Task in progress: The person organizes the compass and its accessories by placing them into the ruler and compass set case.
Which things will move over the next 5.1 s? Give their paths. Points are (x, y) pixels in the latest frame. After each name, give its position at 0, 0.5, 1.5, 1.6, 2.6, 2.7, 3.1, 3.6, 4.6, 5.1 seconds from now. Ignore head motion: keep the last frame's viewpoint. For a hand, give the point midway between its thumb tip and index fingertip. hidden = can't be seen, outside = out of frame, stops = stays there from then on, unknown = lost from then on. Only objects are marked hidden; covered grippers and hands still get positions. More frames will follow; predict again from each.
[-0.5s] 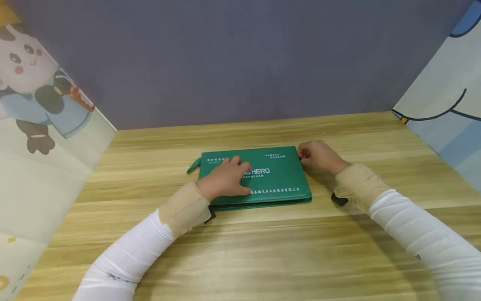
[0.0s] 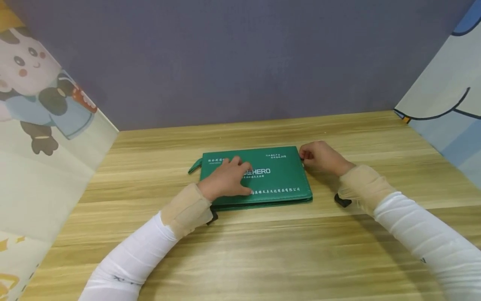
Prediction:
right hand: (308, 161) (309, 162) (313, 175) (314, 176) (322, 200) (321, 201) (315, 208) (301, 210) (274, 213) (255, 213)

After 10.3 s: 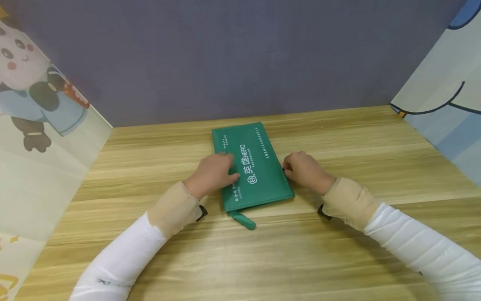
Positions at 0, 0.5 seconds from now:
left hand: (237, 174) (251, 169)

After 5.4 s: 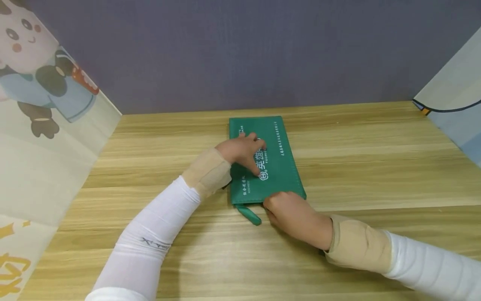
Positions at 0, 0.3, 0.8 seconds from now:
right hand: (273, 214) (267, 214) (259, 213)

